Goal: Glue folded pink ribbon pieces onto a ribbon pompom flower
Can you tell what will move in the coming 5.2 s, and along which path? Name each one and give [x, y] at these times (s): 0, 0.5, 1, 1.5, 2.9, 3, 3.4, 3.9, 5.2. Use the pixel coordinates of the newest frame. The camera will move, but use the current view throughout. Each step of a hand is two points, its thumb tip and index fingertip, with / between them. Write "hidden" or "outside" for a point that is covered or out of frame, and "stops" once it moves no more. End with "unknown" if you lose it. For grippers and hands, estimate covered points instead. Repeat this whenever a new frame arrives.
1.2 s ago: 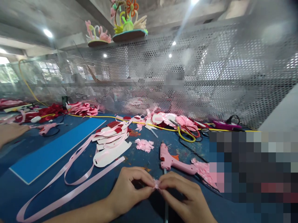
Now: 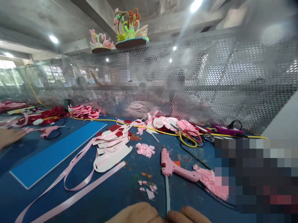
folded pink ribbon piece: hidden hidden hidden hidden [157, 197] [156, 200] [177, 189] [212, 144] hidden

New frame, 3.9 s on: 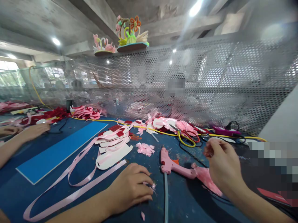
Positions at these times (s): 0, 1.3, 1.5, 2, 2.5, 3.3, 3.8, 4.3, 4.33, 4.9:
pink hot glue gun: [172, 165] [167, 163] [168, 163] [167, 192] [165, 194] [172, 167] [172, 169] stops
folded pink ribbon piece: hidden [146, 171] [139, 162] [139, 162] [142, 167] [141, 165] [154, 189] stops
left hand: [155, 199]/[157, 198] [147, 172]/[142, 161] [139, 160]/[135, 151] [140, 160]/[133, 150] [141, 166]/[136, 153] [141, 163]/[134, 152] [157, 192]/[147, 169] [154, 190]/[150, 172] [154, 190]/[150, 172] [155, 191]/[151, 174]
right hand: [209, 135]/[213, 142] [176, 170]/[167, 157] [177, 170]/[172, 164] [170, 190]/[168, 190] [169, 189]/[170, 195] [180, 172]/[174, 167] [160, 192]/[154, 191] [161, 190]/[156, 193] [161, 190]/[156, 193] [161, 191]/[158, 196]

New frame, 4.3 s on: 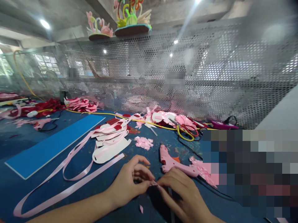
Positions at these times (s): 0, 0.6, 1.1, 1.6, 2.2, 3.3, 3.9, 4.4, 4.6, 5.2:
small pink ribbon square: hidden hidden hidden hidden hidden hidden [139, 129] [154, 132] [163, 140] [175, 134]
left hand: [153, 184]/[149, 166] [155, 185]/[151, 169] [148, 195]/[159, 199] [148, 191]/[158, 193] [156, 196]/[163, 189] [131, 140]/[135, 138] [140, 162]/[141, 165] [150, 188]/[156, 173] [153, 198]/[163, 199] [160, 150]/[160, 150]
right hand: [160, 184]/[156, 187] [160, 185]/[158, 190] [164, 191]/[165, 206] [162, 185]/[174, 196] [147, 141]/[147, 138] [138, 135]/[137, 132] [139, 130]/[139, 128] [157, 131]/[159, 135] [165, 138]/[168, 142] [178, 133]/[178, 136]

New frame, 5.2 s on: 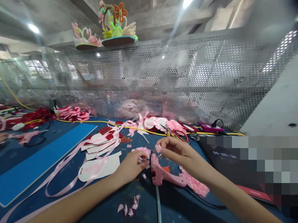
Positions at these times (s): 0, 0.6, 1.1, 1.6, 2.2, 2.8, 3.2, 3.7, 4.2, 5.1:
small pink ribbon square: [158, 149] [165, 142] [166, 141] [162, 145] [162, 144] [151, 161] [140, 175] [138, 180] [138, 181] [148, 172]
left hand: [148, 162]/[149, 161] [146, 155]/[145, 156] [135, 151]/[138, 153] [143, 166]/[144, 168] [135, 191]/[138, 209] [139, 194]/[137, 198] [134, 195]/[136, 191] [134, 186]/[135, 190] [132, 189]/[132, 167] [131, 200]/[142, 189]
right hand: [160, 148]/[162, 150] [166, 143]/[168, 144] [166, 141]/[169, 144] [163, 145]/[166, 147] [162, 145]/[165, 148] [151, 160]/[154, 163] [140, 174]/[145, 179] [137, 177]/[141, 183] [139, 177]/[142, 183] [148, 170]/[152, 176]

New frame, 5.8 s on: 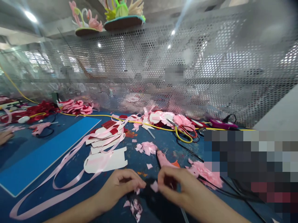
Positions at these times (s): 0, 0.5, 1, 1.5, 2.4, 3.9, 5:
small pink ribbon square: [155, 186] [154, 196] stops
small pink ribbon square: [149, 166] [149, 166] [149, 166] [149, 165] [155, 187] [127, 155] [139, 174]
left hand: [141, 179]/[144, 188] [140, 176]/[139, 165] [142, 197]/[144, 174] [143, 190]/[146, 205] [158, 192]/[158, 185] [128, 152]/[121, 147] [140, 167]/[133, 158]
right hand: [161, 183]/[161, 188] [167, 195]/[158, 192] [162, 174]/[159, 176] [154, 164]/[150, 164] [159, 188]/[158, 190] [154, 195]/[149, 194] [146, 171]/[149, 171]

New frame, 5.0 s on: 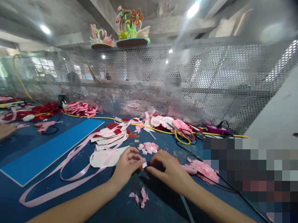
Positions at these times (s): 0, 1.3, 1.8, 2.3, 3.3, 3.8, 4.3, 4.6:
pink hot glue gun: [181, 167] [169, 166] [173, 165] [179, 173] [178, 183] [175, 183] stops
small pink ribbon square: [144, 165] [141, 160] [142, 159] [158, 149] [150, 157] stops
left hand: [146, 159]/[138, 153] [142, 158]/[141, 156] [144, 160]/[143, 157] [160, 145]/[155, 143] [150, 155]/[144, 147] stops
right hand: [150, 164]/[153, 165] [184, 170]/[171, 152] [184, 174]/[174, 159] [181, 178]/[176, 163] [180, 178]/[179, 187] stops

